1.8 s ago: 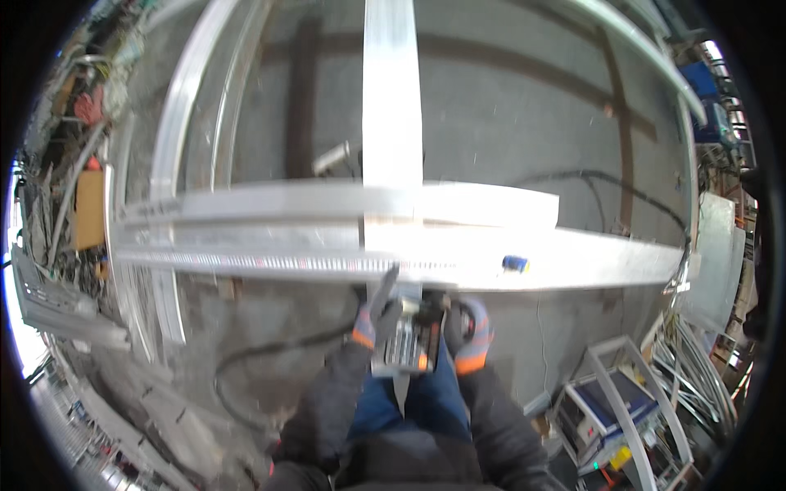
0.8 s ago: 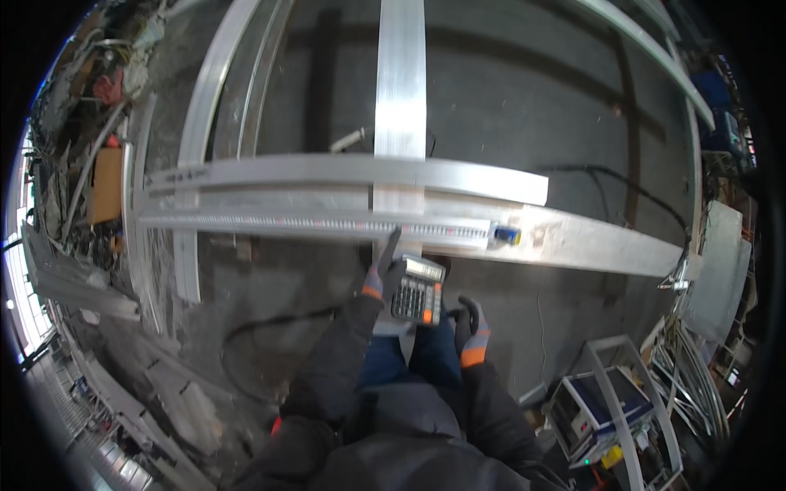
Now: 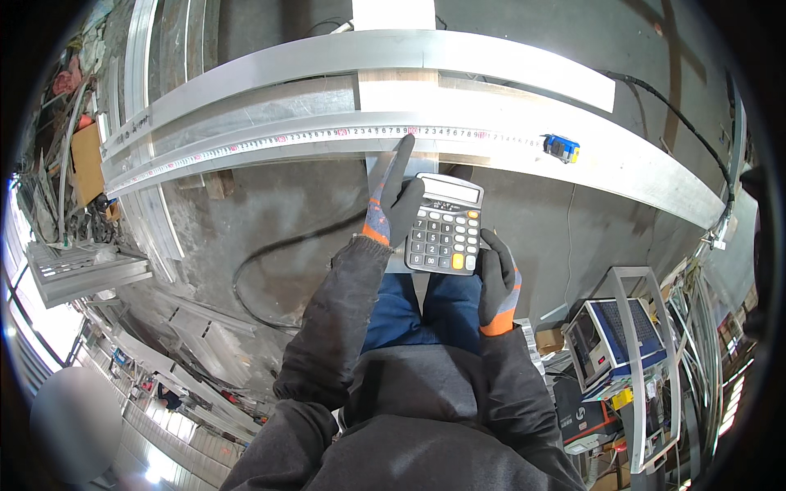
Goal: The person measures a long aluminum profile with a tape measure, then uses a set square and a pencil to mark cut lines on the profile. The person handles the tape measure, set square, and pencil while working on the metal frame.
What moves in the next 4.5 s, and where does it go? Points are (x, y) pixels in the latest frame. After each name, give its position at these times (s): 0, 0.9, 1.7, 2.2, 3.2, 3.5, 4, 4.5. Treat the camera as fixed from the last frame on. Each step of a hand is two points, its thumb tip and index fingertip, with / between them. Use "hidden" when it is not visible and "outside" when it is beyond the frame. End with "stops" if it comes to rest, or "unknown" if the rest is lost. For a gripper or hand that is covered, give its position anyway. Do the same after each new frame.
pencil: hidden hidden hidden (517, 170) (511, 170) (511, 172) (521, 185) (525, 257)
right hand: (491, 254)/(483, 234) (478, 262)/(481, 238) (523, 245)/(515, 231) (510, 167)/(512, 153) (502, 164)/(502, 154) (500, 166)/(501, 155) (508, 176)/(506, 170) (517, 243)/(515, 234)

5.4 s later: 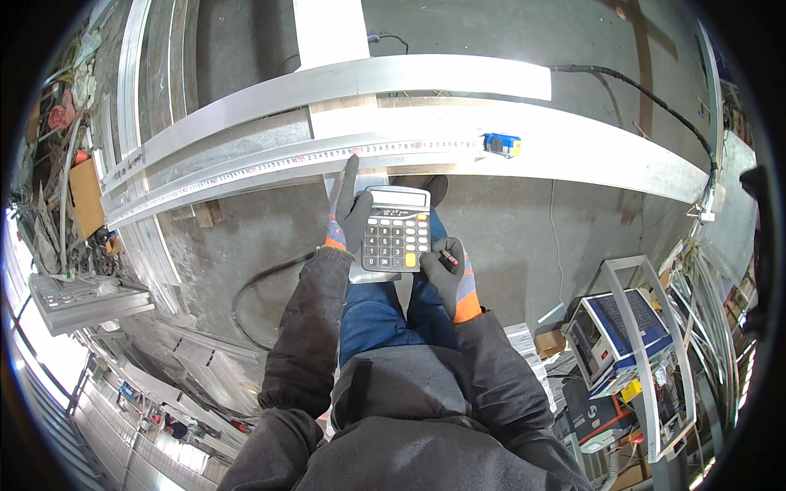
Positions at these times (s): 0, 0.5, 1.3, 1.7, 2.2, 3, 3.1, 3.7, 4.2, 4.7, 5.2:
blue and yellow tape measure: (501, 145) (501, 145) (501, 145) (501, 145) (497, 144) (493, 142) (492, 142) (492, 136) (515, 163) (465, 284) (446, 270)
desktop calculator: (397, 230) (397, 230) (398, 229) (399, 227) (398, 227) (400, 226) (400, 227) (349, 222) stops
pencil: (448, 257) (487, 261) hidden hidden hidden (506, 120) (505, 118) hidden hidden hidden hidden
left hand: (366, 194)/(354, 157) (365, 197)/(353, 160) (362, 195)/(347, 155) (360, 195)/(344, 157) (363, 193)/(351, 156) (363, 194)/(350, 158) (363, 194)/(350, 160) (324, 194)/(325, 185) (299, 182)/(308, 170) (233, 220)/(239, 216) (198, 233)/(205, 223)
right hand: (427, 254)/(432, 254) (474, 243)/(466, 247) (490, 242)/(483, 241) (501, 238)/(496, 236) (491, 157)/(504, 121) (492, 159)/(492, 129) (491, 157)/(492, 129) (490, 143)/(497, 120) (515, 163)/(517, 155) (462, 270)/(464, 262) (444, 262)/(450, 256)

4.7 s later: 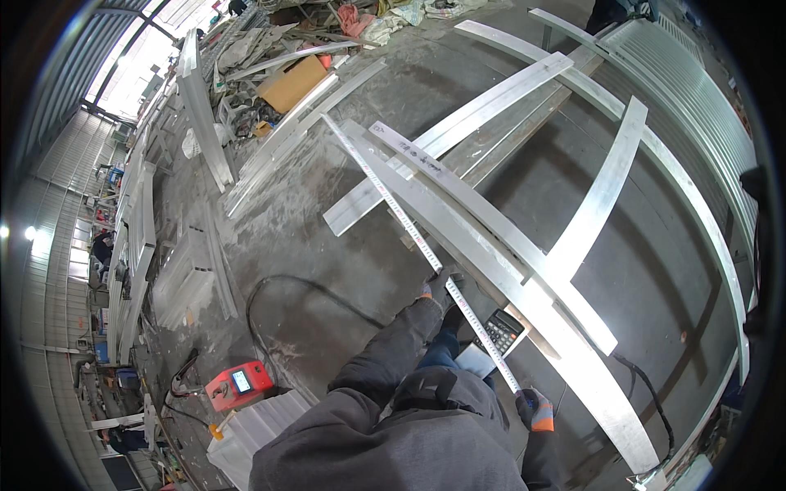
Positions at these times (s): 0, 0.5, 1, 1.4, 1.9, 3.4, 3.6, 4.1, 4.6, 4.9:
blue and yellow tape measure: (523, 400) (519, 390) (532, 397) (548, 395) (567, 382) (566, 374) stops
pencil: hidden hidden hidden (558, 383) (578, 374) (574, 362) stops
left hand: (451, 268)/(452, 270) (439, 250)/(443, 251) (457, 265)/(462, 263) (522, 349)/(523, 353) (532, 327)/(527, 340) (536, 334)/(530, 345) stops
right hand: (519, 397)/(521, 395) (512, 389)/(515, 389) (528, 392)/(528, 390) (548, 392)/(552, 387) (567, 378)/(569, 381) (564, 368)/(564, 371) stops

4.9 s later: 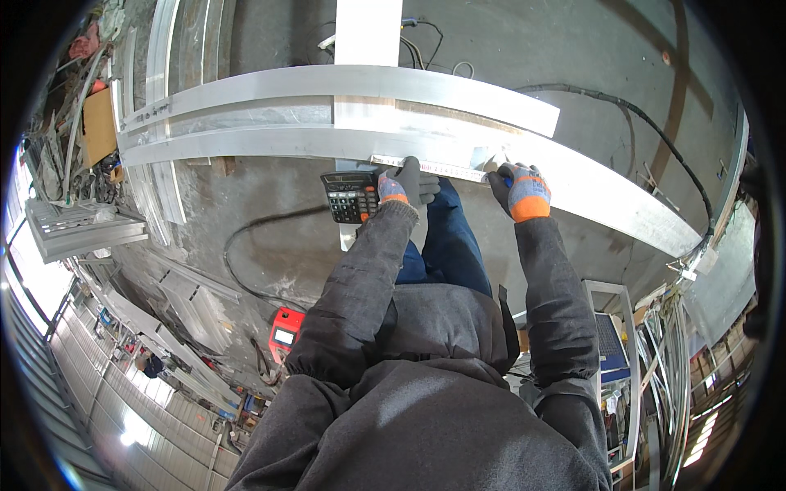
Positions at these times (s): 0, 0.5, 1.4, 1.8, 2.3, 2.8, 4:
blue and yellow tape measure: (502, 180) (501, 179) (534, 168) (527, 169) stops
pencil: (507, 157) (508, 158) hidden hidden (322, 42) (322, 37) (416, 279)
left hand: (415, 156)/(422, 167) (415, 155)/(425, 166) (326, 177)/(317, 163) (348, 170)/(353, 161) (390, 167)/(392, 155) (336, 152)/(341, 146) (164, 315)/(160, 311)
right hand: (491, 177)/(500, 177) (492, 176)/(500, 175) (521, 157)/(538, 153) (528, 148)/(551, 144) (325, 90)/(316, 45) (320, 84)/(315, 48) (396, 284)/(401, 276)

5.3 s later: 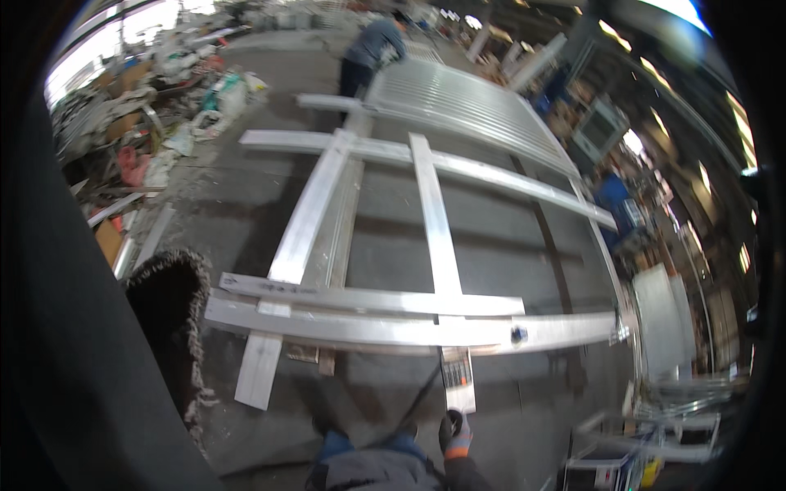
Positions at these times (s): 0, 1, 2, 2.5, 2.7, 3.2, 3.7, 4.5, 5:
pencil: hidden outside outside (359, 424) (312, 417) hidden hidden hidden outside
plain aluminum profile: hidden outside (497, 480) (415, 481) (388, 460) (312, 430) (322, 408) (290, 449) outside
left hand: (307, 301)/(303, 271) (470, 439)/(487, 421) (402, 480)/(398, 472) (309, 435)/(330, 430) (257, 435)/(278, 425) (216, 408)/(231, 402) (271, 371)/(277, 382) (254, 385)/(263, 388) (280, 373)/(288, 383)
right hand: (445, 418)/(450, 412) outside outside/(497, 485) (354, 445)/(349, 428) (314, 445)/(315, 427) (388, 424)/(401, 411) (401, 431)/(412, 435) outside outside

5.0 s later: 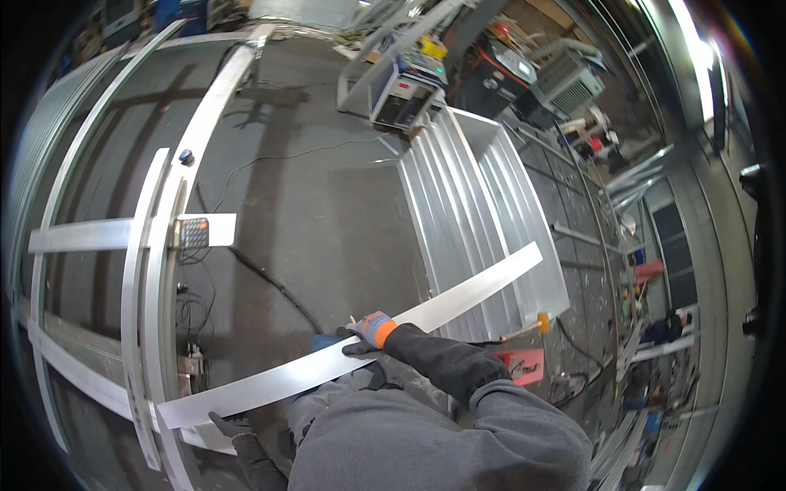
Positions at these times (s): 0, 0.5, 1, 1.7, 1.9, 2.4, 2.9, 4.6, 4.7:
pencil: (354, 322) (454, 299) (520, 281) (387, 266) (329, 287) (207, 320) (120, 319) (139, 344) (138, 347)
plain aluminum profile: (368, 344) (495, 264) (525, 237) (453, 259) (453, 259) hidden hidden hidden hidden
aluminum profile with black handwriting: (131, 301) (131, 301) (131, 301) (131, 301) (131, 301) (131, 301) (147, 328) (171, 378) (171, 380)
left hand: (209, 413)/(222, 404) (319, 294)/(336, 298) (433, 246)/(441, 252) (306, 369)/(313, 361) (316, 431)/(315, 421) (312, 435)/(312, 429) (248, 439)/(248, 441) (197, 477)/(190, 479) (197, 476)/(190, 478)
right hand: (346, 352)/(356, 335) (473, 285)/(480, 277) (507, 284)/(510, 285) (385, 282)/(384, 281) (332, 307)/(331, 303) (223, 343)/(210, 334) (145, 335)/(124, 331) (151, 349)/(151, 344) (150, 354)/(151, 347)

